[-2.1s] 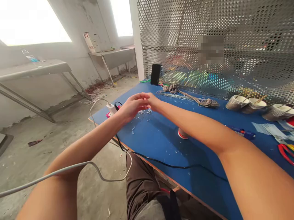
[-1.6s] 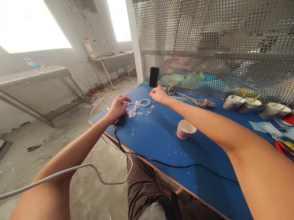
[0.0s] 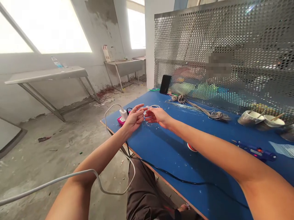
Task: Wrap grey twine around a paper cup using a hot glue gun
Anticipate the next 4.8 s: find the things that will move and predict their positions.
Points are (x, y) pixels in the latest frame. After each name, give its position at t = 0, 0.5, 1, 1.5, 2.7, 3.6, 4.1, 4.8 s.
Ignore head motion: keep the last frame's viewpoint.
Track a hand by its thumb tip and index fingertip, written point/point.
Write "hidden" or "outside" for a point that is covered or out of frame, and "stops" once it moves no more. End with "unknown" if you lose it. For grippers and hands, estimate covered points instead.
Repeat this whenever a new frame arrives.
blue hot glue gun: (255, 152) (255, 152) (255, 152) (255, 152) (255, 152) (254, 148) (253, 148) (249, 148)
left hand: (145, 112)/(143, 106) (152, 110)/(157, 111) (152, 106)/(154, 106) (156, 110)/(155, 103) (155, 111)/(159, 108) (201, 130)/(204, 131) (170, 113)/(168, 114) (180, 121)/(177, 122)
right hand: (149, 108)/(145, 114) (151, 106)/(145, 110) (144, 99)/(142, 102) (156, 97)/(154, 100) (278, 178)/(269, 177) (244, 151)/(243, 152) (246, 151)/(242, 152) (244, 151)/(243, 154)

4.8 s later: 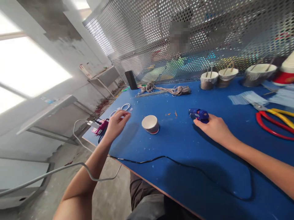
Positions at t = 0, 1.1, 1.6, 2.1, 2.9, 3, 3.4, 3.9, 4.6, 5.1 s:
twine-wrapped paper cup with red base: (151, 125) (174, 122) (176, 124) (175, 121) (166, 114) (165, 113) (165, 115) stops
blue hot glue gun: (199, 116) (196, 117) (192, 119) (192, 120) (205, 117) (201, 120) (192, 129) (190, 132) (192, 131) (190, 134)
left hand: (130, 116)/(131, 118) (172, 125)/(169, 121) (176, 127)/(174, 124) (176, 128)/(172, 124) (168, 121)/(162, 118) (166, 120)/(161, 118) (165, 123)/(162, 120) (165, 124)/(163, 121) stops
right hand: (196, 120)/(198, 123) (188, 123)/(190, 121) (186, 124)/(188, 122) (186, 128)/(187, 125) (193, 124)/(194, 124) (191, 125)/(194, 129) (185, 133)/(192, 137) (185, 136)/(188, 137) stops

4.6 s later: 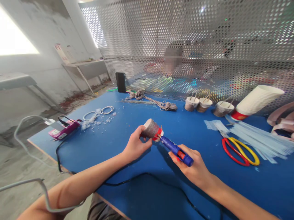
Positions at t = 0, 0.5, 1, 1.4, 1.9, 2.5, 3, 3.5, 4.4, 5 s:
twine-wrapped paper cup with red base: (153, 130) (153, 131) (152, 131) (152, 132) (152, 133) (153, 133) (153, 134) (148, 128) (149, 132) (148, 135)
blue hot glue gun: (176, 151) (175, 154) (179, 149) (179, 150) (181, 146) (173, 155) (182, 144) (187, 132) (188, 136) (188, 139)
left hand: (150, 139)/(149, 136) (151, 141)/(149, 136) (149, 142)/(148, 136) (149, 142)/(149, 136) (149, 142)/(148, 136) (152, 142)/(150, 136) (150, 142)/(149, 136) (147, 137)/(144, 131) (150, 140)/(147, 136) (152, 142)/(147, 139)
right hand: (172, 156)/(174, 158) (171, 156)/(174, 159) (172, 153)/(179, 160) (172, 153)/(179, 159) (174, 151)/(180, 158) (169, 159)/(176, 165) (174, 147)/(184, 157) (182, 135)/(181, 140) (156, 141)/(154, 139) (155, 138)/(156, 142)

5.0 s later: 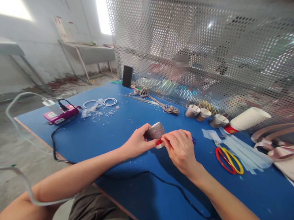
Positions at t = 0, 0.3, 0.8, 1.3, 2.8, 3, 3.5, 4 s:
twine-wrapped paper cup with red base: (155, 134) (156, 134) (155, 135) (156, 135) (154, 129) (148, 123) stops
left hand: (159, 140)/(154, 137) (158, 140)/(154, 136) (159, 141)/(154, 138) (158, 141)/(154, 138) (151, 123)/(149, 131) (153, 126)/(150, 130) (146, 121)/(147, 118) (138, 114)/(141, 111)
right hand: (164, 137)/(164, 141) (167, 138)/(164, 136) (164, 139)/(164, 142) (164, 138)/(165, 142) (173, 133)/(171, 132) (179, 136)/(177, 136) (213, 147)/(210, 148) (207, 151)/(205, 156)

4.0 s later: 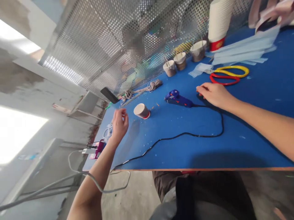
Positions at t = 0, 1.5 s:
left hand: (126, 114)/(126, 111) (132, 92)/(134, 92)
right hand: (196, 89)/(199, 94) (148, 81)/(148, 81)

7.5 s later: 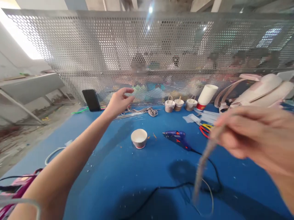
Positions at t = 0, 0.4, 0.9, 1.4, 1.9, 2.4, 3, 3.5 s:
length of grey twine: (203, 165) (176, 190) (155, 183) (160, 176) (158, 174) (163, 185) (166, 176) (158, 181)
left hand: (134, 98)/(134, 93) (158, 173)/(159, 162) (151, 172)/(148, 175) (138, 162)/(134, 171) (97, 142)/(95, 150) (111, 150)/(108, 152) (167, 209)/(165, 212) (170, 216)/(170, 210)
right hand: (213, 118)/(203, 120) (160, 163)/(161, 172) (153, 171)/(158, 180) (162, 161)/(164, 169) (166, 160)/(173, 170) (183, 167)/(180, 161) (149, 186)/(144, 186) (156, 173)/(158, 175)

